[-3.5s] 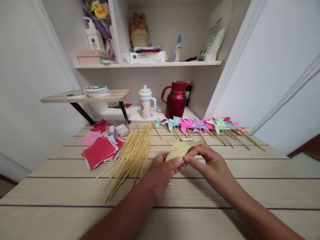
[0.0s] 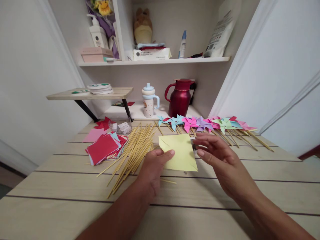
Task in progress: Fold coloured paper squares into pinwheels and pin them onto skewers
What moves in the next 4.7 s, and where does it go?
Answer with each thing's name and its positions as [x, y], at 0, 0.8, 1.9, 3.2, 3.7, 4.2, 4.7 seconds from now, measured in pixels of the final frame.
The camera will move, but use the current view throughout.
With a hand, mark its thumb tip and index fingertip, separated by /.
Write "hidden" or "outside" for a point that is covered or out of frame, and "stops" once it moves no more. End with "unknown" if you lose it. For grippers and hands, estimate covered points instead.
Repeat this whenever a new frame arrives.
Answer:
yellow paper pinwheel: [178, 153] [177, 151] [181, 154] [182, 153] [188, 159] [199, 148] [189, 154]
left hand: [176, 150]/[177, 149] [176, 151]/[177, 149] [182, 154]/[182, 156] [176, 157]/[176, 163] [180, 160]/[183, 164] [180, 148]/[164, 135] [188, 157]/[182, 149]
right hand: [198, 150]/[197, 139] [187, 162]/[183, 158] [185, 158]/[189, 166] [190, 156]/[189, 143] [190, 158]/[188, 161] [199, 146]/[195, 142] [188, 155]/[183, 149]

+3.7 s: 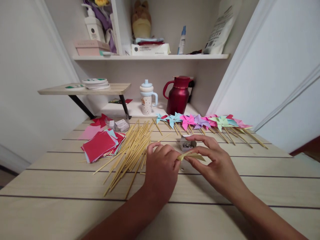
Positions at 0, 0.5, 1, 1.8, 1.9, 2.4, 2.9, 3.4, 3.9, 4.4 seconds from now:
yellow paper pinwheel: [186, 156] [198, 145] [187, 151] [184, 153] [181, 153] [168, 149] [179, 153] stops
left hand: [179, 157]/[181, 162] [178, 145]/[163, 132] [187, 154]/[181, 146] [184, 153]/[182, 152] [181, 153]/[180, 152] [168, 147]/[163, 151] [179, 151]/[177, 151] [177, 150]/[174, 150] [180, 152]/[175, 158] [180, 152]/[175, 157]
right hand: [188, 155]/[187, 158] [197, 143]/[193, 139] [186, 152]/[181, 146] [184, 154]/[181, 151] [184, 151]/[181, 149] [192, 151]/[189, 141] [188, 153]/[184, 152] [186, 159]/[183, 153] [185, 158]/[185, 161] [183, 157]/[185, 160]

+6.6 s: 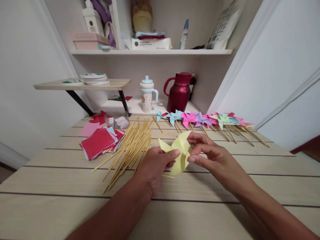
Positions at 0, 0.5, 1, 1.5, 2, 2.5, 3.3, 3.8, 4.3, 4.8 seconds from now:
yellow paper pinwheel: [179, 152] [181, 152] [182, 153] [181, 151] [183, 154] [188, 156] [186, 151] [184, 152] [173, 146] [172, 145]
left hand: [182, 150]/[180, 152] [186, 153]/[181, 157] [186, 155]/[183, 155] [179, 152]/[178, 150] [179, 156]/[181, 159] [184, 155]/[186, 158] [191, 154]/[184, 148] [187, 153]/[185, 152] [170, 144]/[169, 145] [170, 143]/[170, 146]
right hand: [188, 157]/[191, 163] [186, 157]/[191, 163] [185, 159]/[193, 166] [194, 148]/[199, 126] [187, 156]/[183, 145] [192, 155]/[189, 157] [189, 151]/[186, 150] [187, 152]/[185, 153] [202, 139]/[200, 136] [188, 152]/[186, 150]

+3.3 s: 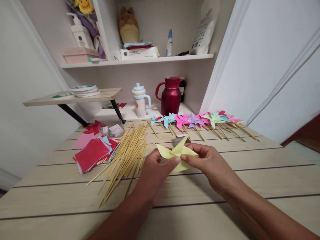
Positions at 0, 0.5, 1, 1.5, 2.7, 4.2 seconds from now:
yellow paper pinwheel: [178, 155] [176, 156] [166, 151] [165, 150] [170, 155] [174, 158]
left hand: [182, 157]/[177, 151] [178, 157]/[177, 156] [163, 150]/[162, 151] [162, 148]/[163, 151] [168, 153]/[169, 153] [175, 157]/[176, 160]
right hand: [180, 155]/[179, 154] [178, 156]/[178, 157] [192, 142]/[190, 138] [180, 155]/[179, 154] [185, 150]/[182, 144] [177, 158]/[179, 160]

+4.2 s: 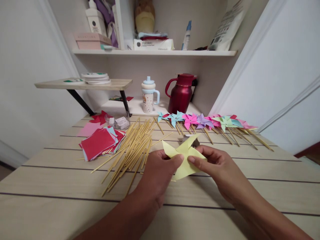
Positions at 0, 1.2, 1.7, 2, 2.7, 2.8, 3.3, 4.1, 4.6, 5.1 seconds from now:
yellow paper pinwheel: [183, 157] [186, 159] [187, 156] [187, 158] [175, 150] [175, 150] [176, 151] [181, 152] [185, 151] [185, 151]
left hand: [186, 156]/[186, 158] [189, 158]/[187, 160] [190, 155]/[190, 153] [188, 155]/[188, 155] [174, 148]/[176, 151] [175, 149]/[176, 150] [176, 149]/[178, 151] [185, 152]/[185, 153] [186, 153]/[186, 152] [188, 154]/[186, 153]
right hand: [188, 157]/[188, 159] [189, 155]/[193, 163] [191, 151]/[198, 160] [190, 153]/[197, 161] [201, 150]/[201, 151] [198, 154]/[197, 155] [192, 160]/[188, 156] [188, 160]/[191, 163] [189, 158]/[194, 164] [189, 157]/[194, 163]

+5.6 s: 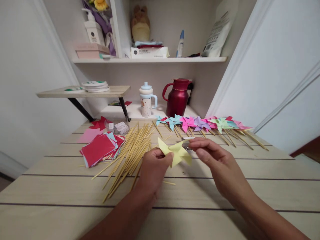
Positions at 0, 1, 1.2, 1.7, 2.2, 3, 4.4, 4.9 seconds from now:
yellow paper pinwheel: [176, 153] [182, 154] [183, 155] [185, 157] [185, 156] [184, 157] stops
left hand: [176, 153]/[177, 153] [179, 156]/[184, 156] [180, 157]/[184, 157] [185, 158]/[185, 156] [189, 159]/[186, 156] [187, 160]/[185, 155] [187, 160]/[185, 156] [185, 159]/[183, 157]
right hand: [195, 150]/[191, 148] [186, 157]/[188, 160] [187, 157]/[192, 163] [189, 157]/[195, 164] [189, 157]/[197, 164] [188, 158]/[194, 165] stops

